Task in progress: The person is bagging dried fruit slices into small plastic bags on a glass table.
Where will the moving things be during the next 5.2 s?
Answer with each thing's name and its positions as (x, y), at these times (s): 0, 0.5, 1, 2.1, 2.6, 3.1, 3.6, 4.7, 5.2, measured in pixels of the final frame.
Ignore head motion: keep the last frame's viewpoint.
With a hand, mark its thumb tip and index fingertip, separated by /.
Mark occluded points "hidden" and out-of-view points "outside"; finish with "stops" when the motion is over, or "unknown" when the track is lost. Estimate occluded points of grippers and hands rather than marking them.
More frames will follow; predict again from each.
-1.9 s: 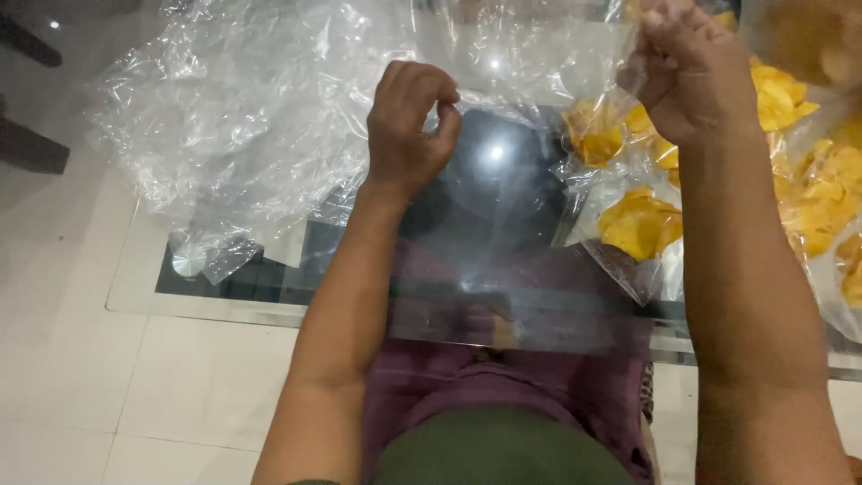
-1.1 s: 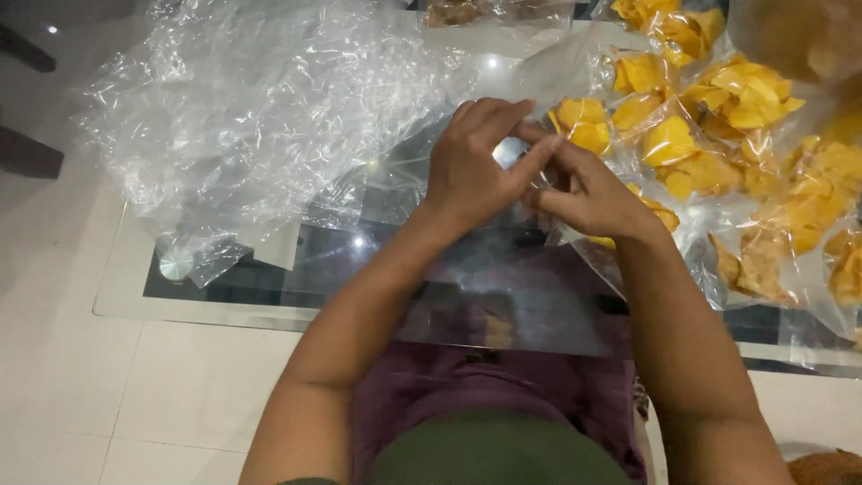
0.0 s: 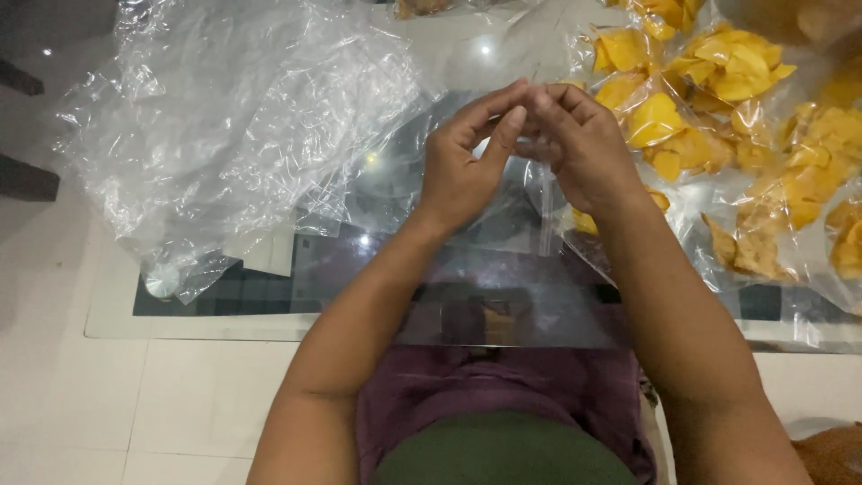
large clear plastic bag: (485, 148) (480, 159) (493, 147) (470, 190) stops
small bag of ruffled yellow fruit slices: (731, 65) (731, 65) (731, 65) (603, 97) (519, 148) (522, 172) (519, 170) (521, 147) (508, 152)
left hand: (520, 117)/(526, 88) (531, 143)/(510, 96) (485, 103)/(494, 71) (500, 103)/(495, 67) (503, 106)/(503, 110) (506, 109)/(509, 105) (486, 95)/(467, 100) (510, 116)/(508, 100) (494, 100)/(499, 81)
right hand: (536, 98)/(527, 98) (541, 108)/(524, 100) (572, 90)/(601, 71) (657, 52)/(652, 68) (604, 61)/(550, 93) (536, 113)/(535, 99) (556, 90)/(583, 59) (551, 104)/(559, 92) (561, 102)/(564, 82)

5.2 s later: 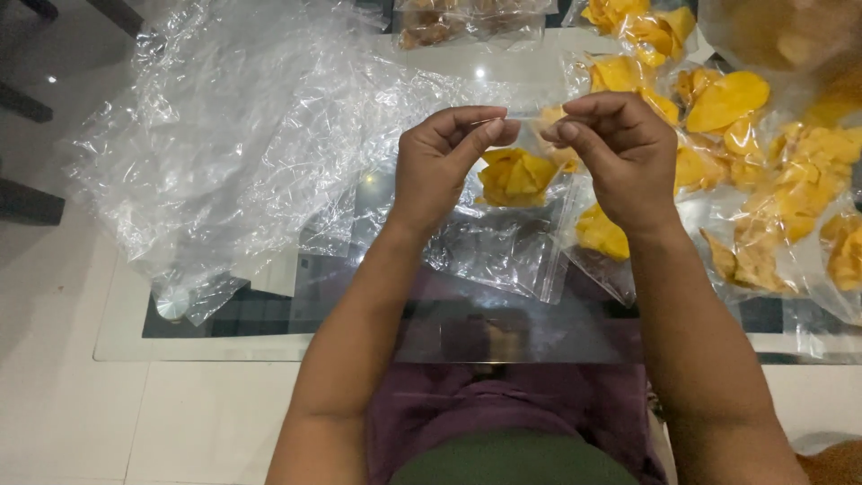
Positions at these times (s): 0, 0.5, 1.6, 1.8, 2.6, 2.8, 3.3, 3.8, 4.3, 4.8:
small bag of ruffled yellow fruit slices: (516, 174) (522, 171) (515, 181) (515, 175) (517, 173) (519, 173) (518, 177) (520, 190) (522, 213) (502, 217)
left hand: (501, 126)/(505, 108) (483, 125)/(500, 128) (509, 135)/(500, 137) (511, 133)/(500, 133) (501, 151)/(506, 123) (504, 158)/(504, 126) (493, 171)/(499, 149) (510, 163)/(509, 160) (530, 177)/(530, 176) (531, 179)/(529, 165)
right hand: (563, 126)/(566, 108) (565, 126)/(556, 115) (552, 137)/(551, 140) (553, 137)/(551, 119) (549, 155)/(547, 131) (545, 154)/(547, 134) (542, 151)/(534, 133) (542, 164)/(536, 151) (538, 192)/(532, 176) (533, 214)/(525, 179)

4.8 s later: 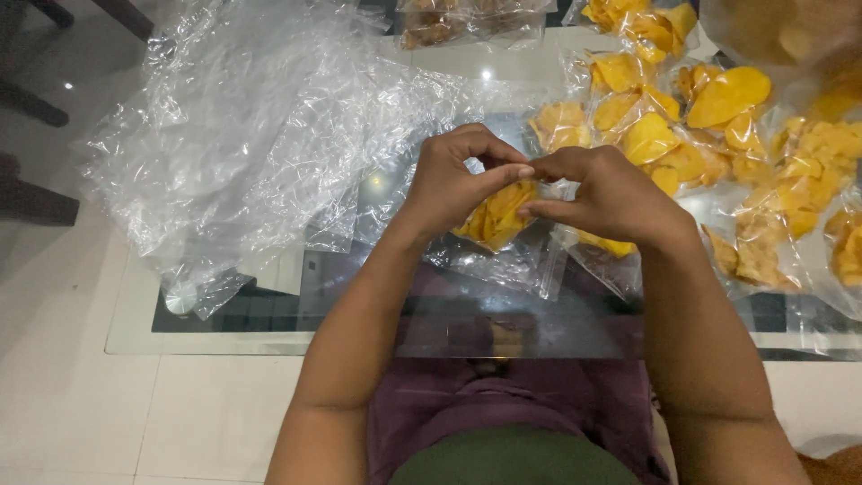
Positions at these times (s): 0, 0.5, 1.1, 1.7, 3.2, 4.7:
large clear plastic bag: (474, 216) (474, 216) (456, 177) (490, 154) (422, 172) (513, 128)
small bag of ruffled yellow fruit slices: (498, 213) (529, 184) (706, 45) (593, 112) (366, 164) (419, 158)
left hand: (526, 174)/(524, 161) (508, 133)/(509, 127) (545, 200)/(503, 143) (493, 140)/(493, 110) (575, 217)/(594, 166) (435, 142)/(397, 110)
right hand: (529, 209)/(521, 175) (539, 195)/(540, 172) (741, 32)/(751, 78) (612, 107)/(613, 111) (459, 180)/(417, 165) (639, 90)/(640, 90)

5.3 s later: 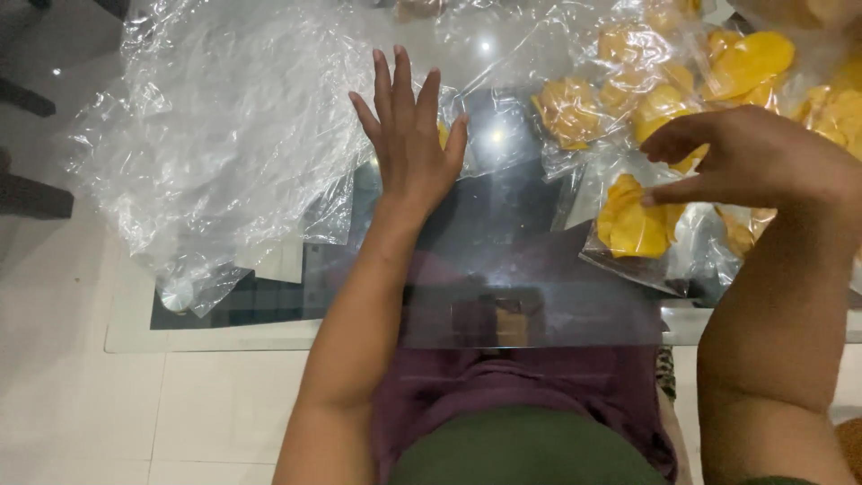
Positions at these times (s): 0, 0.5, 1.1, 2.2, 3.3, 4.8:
small bag of rounded yellow fruit slices: (638, 220) (649, 247) (510, 113) (522, 190) (526, 199) (520, 192)
left hand: (460, 116)/(441, 76) (468, 113)/(455, 84) (487, 110)/(488, 79) (534, 145)/(535, 128) (512, 142)/(524, 121) (495, 137)/(505, 122)
right hand: (649, 200)/(651, 157) (627, 234)/(604, 161) (566, 89)/(579, 88) (552, 137)/(555, 122) (563, 136)/(554, 115) (553, 131)/(553, 119)

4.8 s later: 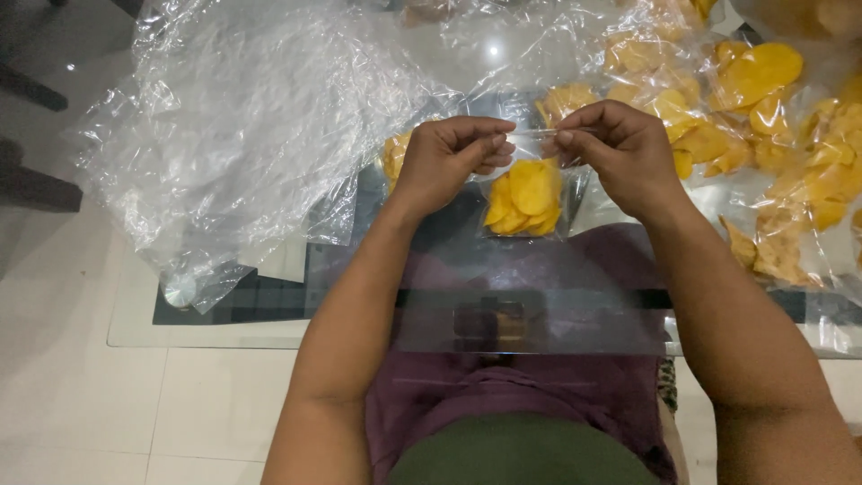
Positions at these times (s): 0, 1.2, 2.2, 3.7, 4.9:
small bag of rounded yellow fruit slices: (524, 195) (517, 188) (523, 183) (527, 164) hidden
left hand: (500, 140)/(511, 126) (498, 138)/(500, 128) (512, 146)/(509, 128) (515, 141)/(513, 141) (447, 96)/(405, 55)
right hand: (559, 136)/(559, 124) (563, 146)/(554, 133) (555, 141)/(554, 123) (583, 119)/(573, 123) (796, 7)/(784, 30)

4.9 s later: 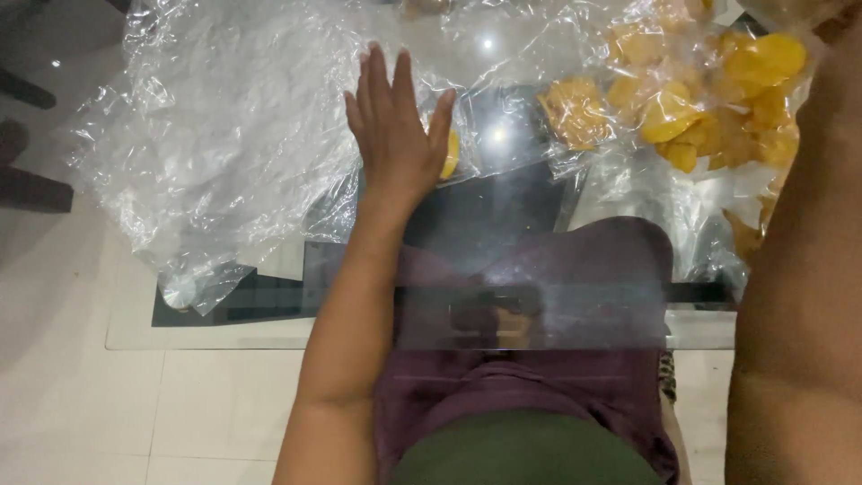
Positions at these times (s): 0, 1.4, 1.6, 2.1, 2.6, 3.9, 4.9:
large clear plastic bag: (539, 88) (525, 83) (520, 86) (506, 88) (513, 95) stops
small bag of rounded yellow fruit slices: hidden (441, 68) (425, 69) (404, 78) (399, 87) stops
small bag of a few yellow fruit slices: (668, 115) (668, 115) (668, 115) (668, 115) (611, 188) (520, 147) (521, 196)
left hand: (447, 94)/(404, 53) (452, 130)/(427, 53) (451, 133)/(435, 55) (445, 119)/(428, 69) (443, 123)/(422, 68) (503, 133)/(511, 111) (520, 140)/(517, 124)
right hand: (797, 1)/(785, 24) (474, 67)/(490, 91) (461, 66)/(462, 69) (521, 61)/(502, 58) (644, 187)/(667, 150) (520, 150)/(558, 101) (538, 130)/(538, 113)

